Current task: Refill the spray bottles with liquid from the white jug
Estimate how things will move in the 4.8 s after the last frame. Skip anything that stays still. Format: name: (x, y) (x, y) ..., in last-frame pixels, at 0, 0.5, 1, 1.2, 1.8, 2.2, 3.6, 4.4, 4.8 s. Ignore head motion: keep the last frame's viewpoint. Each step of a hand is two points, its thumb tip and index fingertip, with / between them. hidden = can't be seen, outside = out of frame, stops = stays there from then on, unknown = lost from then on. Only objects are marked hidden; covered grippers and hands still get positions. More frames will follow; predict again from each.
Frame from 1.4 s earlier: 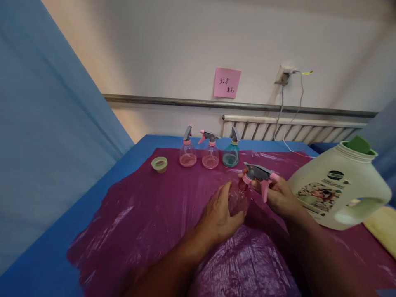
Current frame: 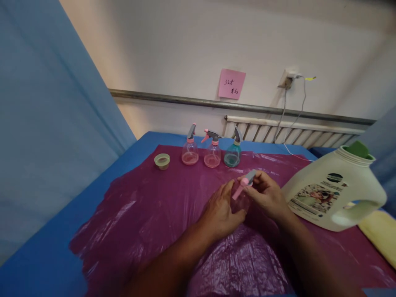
clear pink spray bottle body: (239, 201) (240, 199) (239, 199) (238, 198) (238, 196) (239, 198) (236, 192) (238, 191) (241, 190)
grey and pink spray head with tube: (247, 180) (246, 175) (247, 175) (249, 172) (251, 170) (254, 171) (252, 165) stops
left hand: (246, 208)/(244, 184) (244, 210)/(244, 183) (244, 209)/(239, 180) (242, 209)/(240, 184) (245, 208)/(239, 182) (244, 208)/(240, 182) (246, 200)/(237, 176) (231, 197)/(226, 172) (225, 192)/(224, 162)
right hand: (241, 188)/(243, 180) (242, 186)/(239, 179) (244, 185)/(242, 178) (239, 185)/(246, 183) (246, 182)/(240, 170) (240, 183)/(245, 180) (244, 178)/(244, 170) (247, 185)/(249, 168) (249, 193)/(261, 165)

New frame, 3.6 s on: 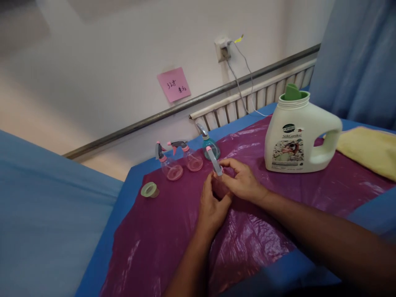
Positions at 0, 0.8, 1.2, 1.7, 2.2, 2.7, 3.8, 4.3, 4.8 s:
grey and pink spray head with tube: (215, 162) (213, 161) (213, 161) (213, 161) (213, 161) (217, 158) (214, 167) (218, 171) (221, 168)
left hand: (232, 190)/(217, 172) (220, 193)/(206, 173) (208, 195)/(186, 174) (206, 198)/(190, 175) (211, 196)/(195, 174) (227, 191)/(211, 175) (233, 195)/(217, 176) stops
right hand: (218, 173)/(216, 166) (224, 178)/(218, 163) (230, 183)/(222, 156) (233, 186)/(220, 161) (229, 182)/(220, 169) (229, 178)/(233, 181) (217, 179)/(218, 166) (216, 179)/(220, 169) (217, 179)/(219, 170)

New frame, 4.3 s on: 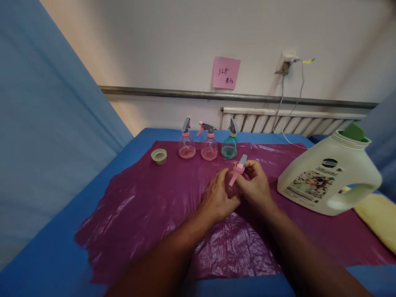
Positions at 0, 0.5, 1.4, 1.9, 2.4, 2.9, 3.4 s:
grey and pink spray head with tube: (240, 166) (244, 165) (297, 170) (250, 204) (245, 193) (242, 191) (142, 201)
left hand: (240, 194)/(232, 171) (240, 195)/(233, 173) (241, 196)/(229, 169) (239, 199)/(226, 170) (228, 173)/(221, 164) (232, 180)/(223, 178) (138, 208)/(144, 200)
right hand: (233, 172)/(239, 166) (235, 173)/(238, 166) (266, 175)/(271, 162) (249, 196)/(251, 179) (242, 185)/(238, 176) (244, 187)/(240, 173) (247, 189)/(243, 178)

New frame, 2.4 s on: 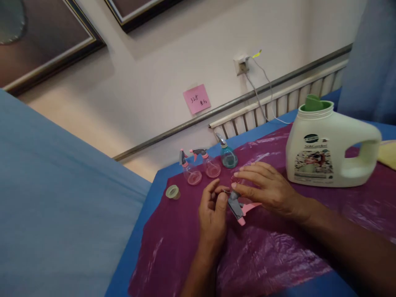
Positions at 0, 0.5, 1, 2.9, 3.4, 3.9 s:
clear pink spray bottle body: (246, 190) (244, 193) (242, 197) (237, 186) stops
grey and pink spray head with tube: (236, 207) (230, 206) (166, 238) hidden hidden hidden
purple plastic sheet: (244, 219) (244, 219) (244, 219) (247, 192) (249, 194) (251, 205)
left hand: (222, 191)/(218, 181) (227, 196)/(225, 194) (169, 246)/(172, 237) (175, 170)/(169, 174) (174, 173)/(172, 176) unknown
right hand: (243, 195)/(232, 190) (245, 195)/(231, 187) (247, 198)/(234, 192) (295, 124)/(301, 121) (300, 122)/(310, 122) (290, 127)/(301, 124)

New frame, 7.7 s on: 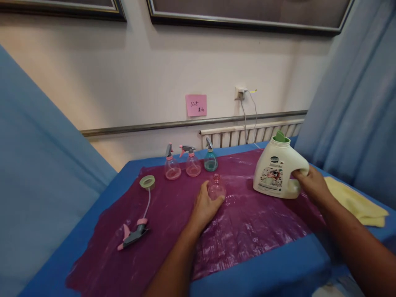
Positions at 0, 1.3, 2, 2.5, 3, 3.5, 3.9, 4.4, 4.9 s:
clear pink spray bottle body: (217, 188) (202, 189) (204, 189) (198, 188) (201, 188) (199, 189) (198, 188) (199, 185) (199, 183)
white jug with green spout: (280, 168) (263, 175) (265, 178) (260, 180) (259, 179) stops
left hand: (223, 197)/(210, 182) (207, 196)/(196, 181) (209, 199)/(199, 180) (202, 199)/(193, 179) (204, 200)/(198, 181) (201, 199)/(197, 181) (197, 199)/(198, 177) (195, 196)/(198, 174) (192, 194)/(199, 173)
right hand: (290, 169)/(292, 166) (278, 160)/(268, 153) (270, 161)/(262, 159) (264, 162)/(256, 159) (261, 162)/(255, 160) stops

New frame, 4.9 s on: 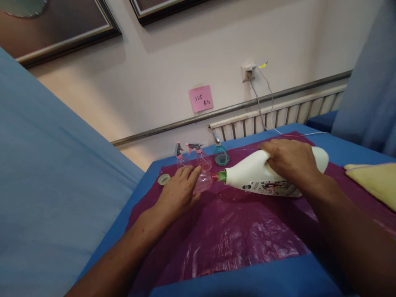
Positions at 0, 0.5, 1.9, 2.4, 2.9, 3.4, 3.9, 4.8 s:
clear pink spray bottle body: (203, 181) (204, 180) (205, 178) (204, 177) (205, 177) (206, 177) (206, 176) (209, 172)
left hand: (197, 192)/(202, 170) (195, 191)/(202, 169) (193, 190)/(202, 167) (193, 189)/(203, 167) (193, 189)/(203, 166) (193, 188)/(204, 166) (192, 185)/(204, 167) (193, 181)/(206, 165)

